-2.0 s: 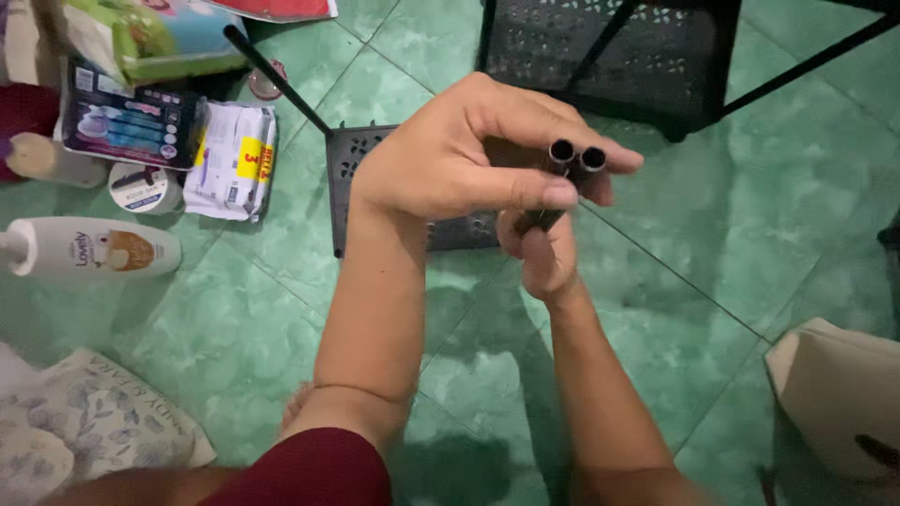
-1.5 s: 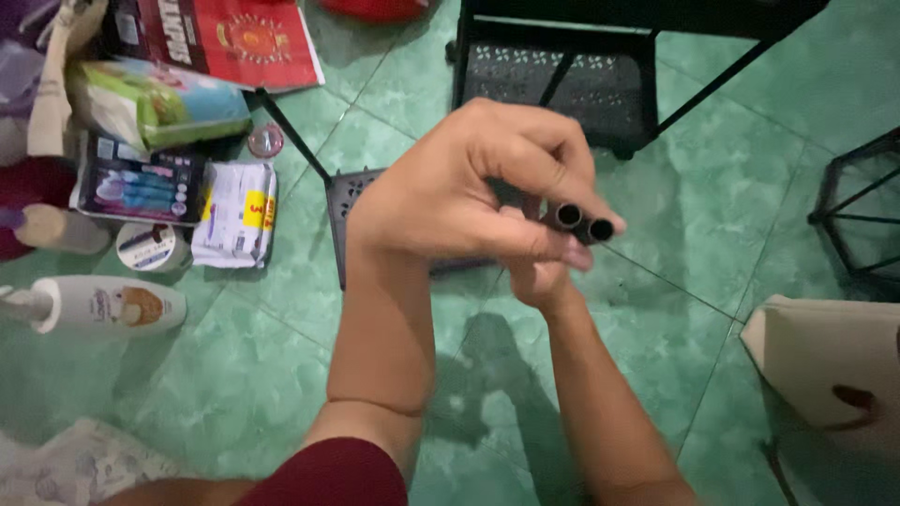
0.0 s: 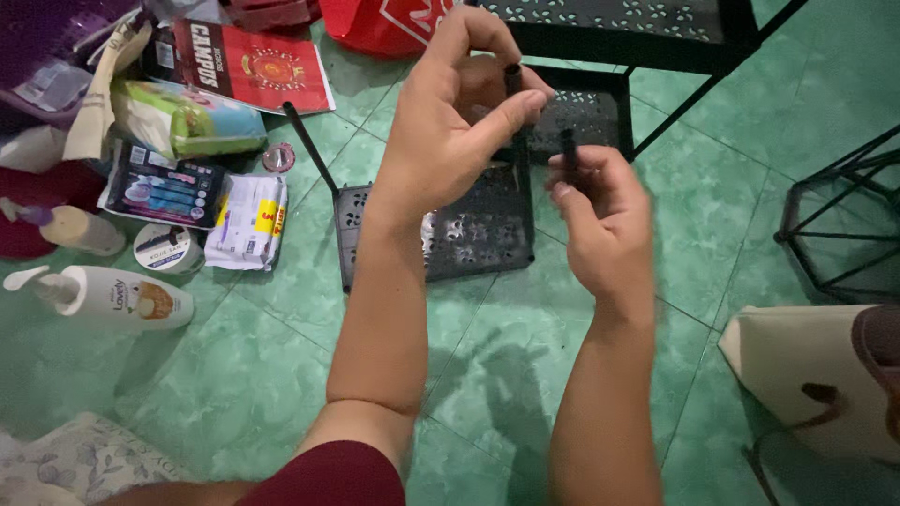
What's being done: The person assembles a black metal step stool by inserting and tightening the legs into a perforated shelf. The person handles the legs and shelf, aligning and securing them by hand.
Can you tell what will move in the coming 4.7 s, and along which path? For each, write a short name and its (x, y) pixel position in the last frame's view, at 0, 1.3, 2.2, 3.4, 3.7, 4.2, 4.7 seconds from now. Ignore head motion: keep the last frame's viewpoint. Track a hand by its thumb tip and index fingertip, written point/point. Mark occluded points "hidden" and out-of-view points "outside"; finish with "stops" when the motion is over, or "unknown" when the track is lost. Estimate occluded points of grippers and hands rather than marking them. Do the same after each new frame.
black metal leg tube: (519, 129) (558, 218) (560, 229) stops
black metal leg tube: (568, 162) (589, 234) (594, 244) (595, 245) (596, 246) (612, 233) (609, 237)
left hand: (540, 101)/(507, 63) (595, 172)/(596, 177) (596, 191)/(598, 187) (592, 197)/(594, 191) (594, 202)/(589, 201) (596, 197)/(579, 170) (531, 265)/(534, 201)
right hand: (562, 184)/(557, 162) (575, 218)/(568, 204) (574, 227)/(571, 224) (562, 230)/(561, 227) (568, 228)/(564, 224) (585, 212)/(579, 200) (572, 211)/(568, 197)

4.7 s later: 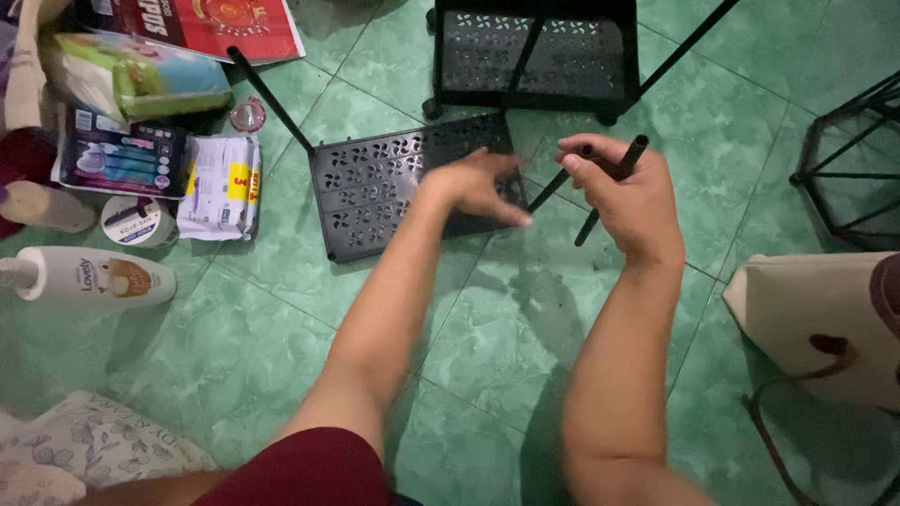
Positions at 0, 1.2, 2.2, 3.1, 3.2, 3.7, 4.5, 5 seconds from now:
black metal leg tube: (610, 191) (605, 187) (607, 187) (601, 191) (596, 192) (590, 187) (603, 186) (599, 187)
left hand: (523, 225)/(526, 153) (519, 246)/(531, 179) (532, 242)/(532, 177) (528, 221)/(533, 202) stops
right hand: (568, 163)/(564, 146) (569, 159)/(562, 140) (582, 147)/(569, 146) (594, 142)/(562, 163) (594, 142)/(561, 165) (588, 141)/(563, 167) (593, 136)/(571, 158) (575, 148)/(573, 149)

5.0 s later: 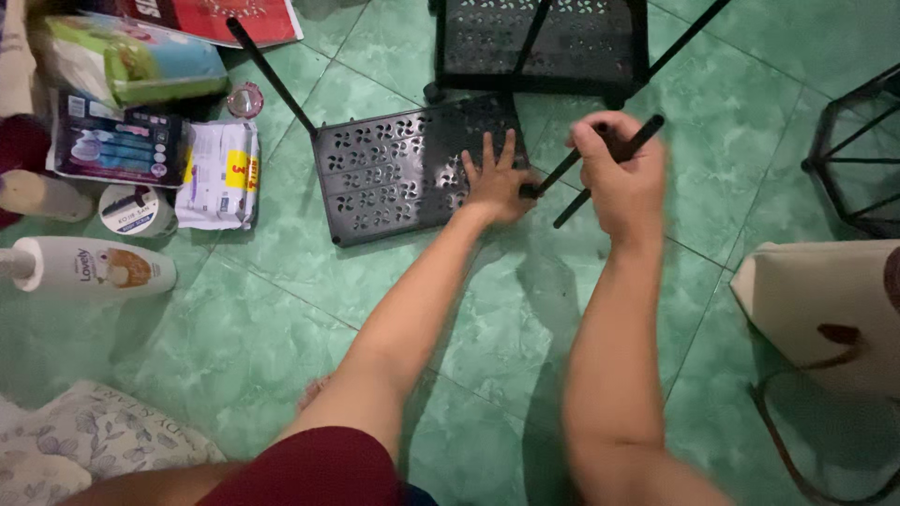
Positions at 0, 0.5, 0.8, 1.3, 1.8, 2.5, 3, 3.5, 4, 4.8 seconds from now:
black metal leg tube: (570, 160) (569, 157) (575, 160) (569, 164) (562, 166) (559, 168) (553, 177) (553, 179) (546, 174) (546, 162)
black metal leg tube: (609, 171) (611, 171) (625, 174) (615, 176) (605, 171) (611, 176) (580, 178) (585, 179) (582, 167) (578, 154)
right hand: (583, 131)/(581, 132) (588, 128)/(577, 104) (594, 135)/(583, 110) (601, 125)/(573, 135) (588, 134)/(564, 153) (584, 130)/(565, 144) (596, 119)/(582, 159) (589, 136)/(593, 172) (584, 126)/(585, 159) (571, 121)/(570, 155)

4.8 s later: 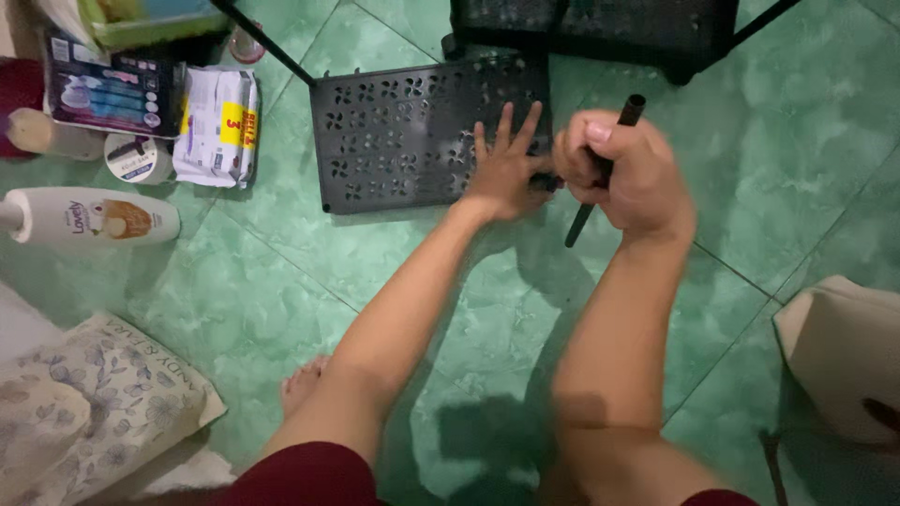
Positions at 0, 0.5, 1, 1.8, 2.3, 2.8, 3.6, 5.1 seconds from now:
black metal leg tube: (560, 177) (561, 175) (563, 174) (556, 168) (563, 169) (555, 170) (558, 189) (572, 195)
black metal leg tube: (603, 171) (607, 168) (608, 168) (594, 157) (601, 156) (588, 164) (591, 187) (620, 196)
right hand: (598, 129)/(594, 168) (601, 124)/(593, 165) (608, 121)/(591, 162) (602, 91)/(582, 134) (609, 91)/(587, 135) (602, 87)/(583, 132) (646, 96)/(607, 151) (659, 119)/(632, 179)

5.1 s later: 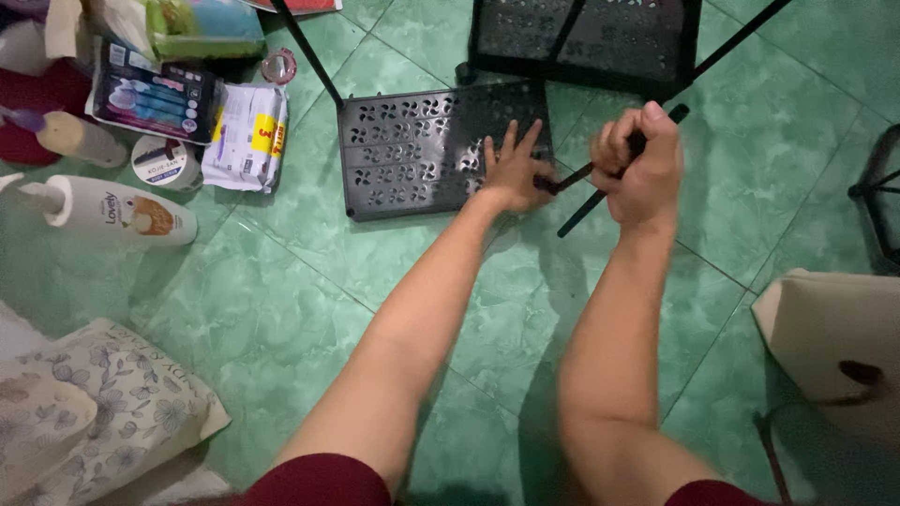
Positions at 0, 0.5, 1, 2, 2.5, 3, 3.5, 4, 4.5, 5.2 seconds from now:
black metal leg tube: (584, 171) (576, 170) (576, 169) (576, 169) (615, 146) (598, 143) (606, 139) (618, 135) (653, 129) (653, 146)
black metal leg tube: (623, 170) (609, 168) (607, 168) (605, 166) (668, 161) (654, 161) (654, 161) (668, 150) (709, 160) (728, 158)
left hand: (549, 205)/(555, 185) (551, 205)/(553, 186) (552, 203)/(556, 182) (558, 198)/(561, 174) (561, 191)/(559, 173) (567, 201)/(559, 183) (563, 185)/(555, 168) (556, 176)/(548, 139) (515, 126)/(544, 152) (529, 158)/(533, 148)
right hand: (653, 105)/(631, 158) (626, 108)/(611, 153) (622, 102)/(613, 148) (638, 100)/(604, 137) (651, 82)/(638, 101) (617, 101)/(621, 94) (645, 91)/(640, 93) (695, 84)/(679, 60) (830, 116)/(796, 97) (824, 88)/(795, 73)

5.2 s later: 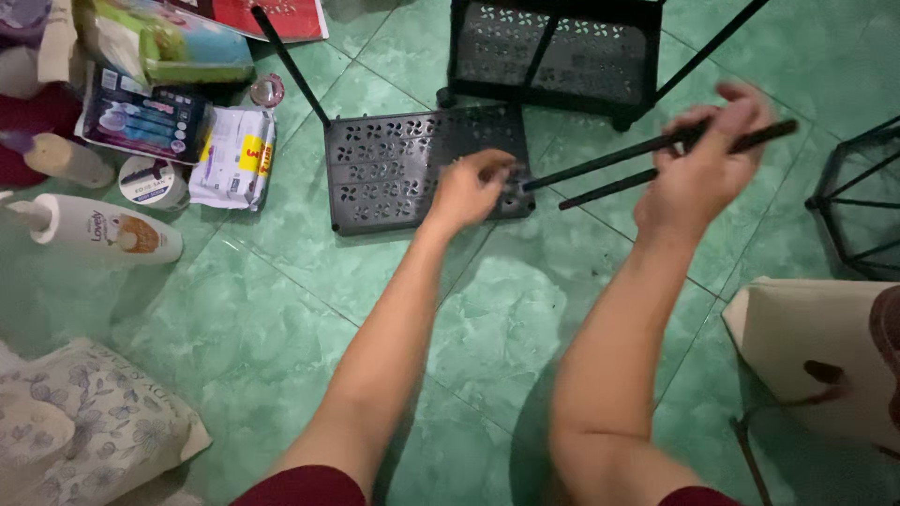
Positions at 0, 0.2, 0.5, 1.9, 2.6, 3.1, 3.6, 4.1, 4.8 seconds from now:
black perforated shelf: (427, 169) (427, 169) (424, 166) (428, 167) (426, 164) (427, 169) (428, 175) (428, 175) (389, 179)
black metal leg tube: (613, 157) (606, 156) (584, 164) (541, 191) (542, 189) (561, 171) stops
black metal leg tube: (678, 166) (649, 164) (625, 169) (564, 189) (568, 184) (622, 178) (617, 157) (460, 78) (471, 120)
left hand: (504, 172)/(508, 164) (518, 196)/(527, 176) (521, 219)/(530, 193) (537, 209)/(533, 196) (536, 209)/(536, 192) (537, 212)/(531, 198) (501, 178)/(530, 159) (459, 153)/(473, 149) (463, 177)/(466, 172)
right hand: (751, 102)/(727, 91) (687, 101)/(669, 94) (648, 107)/(634, 101) (569, 145)/(547, 176) (579, 135)/(551, 169) (697, 102)/(641, 123) (687, 119)/(608, 116) (758, 99)/(684, 91) (528, 186)/(499, 209)

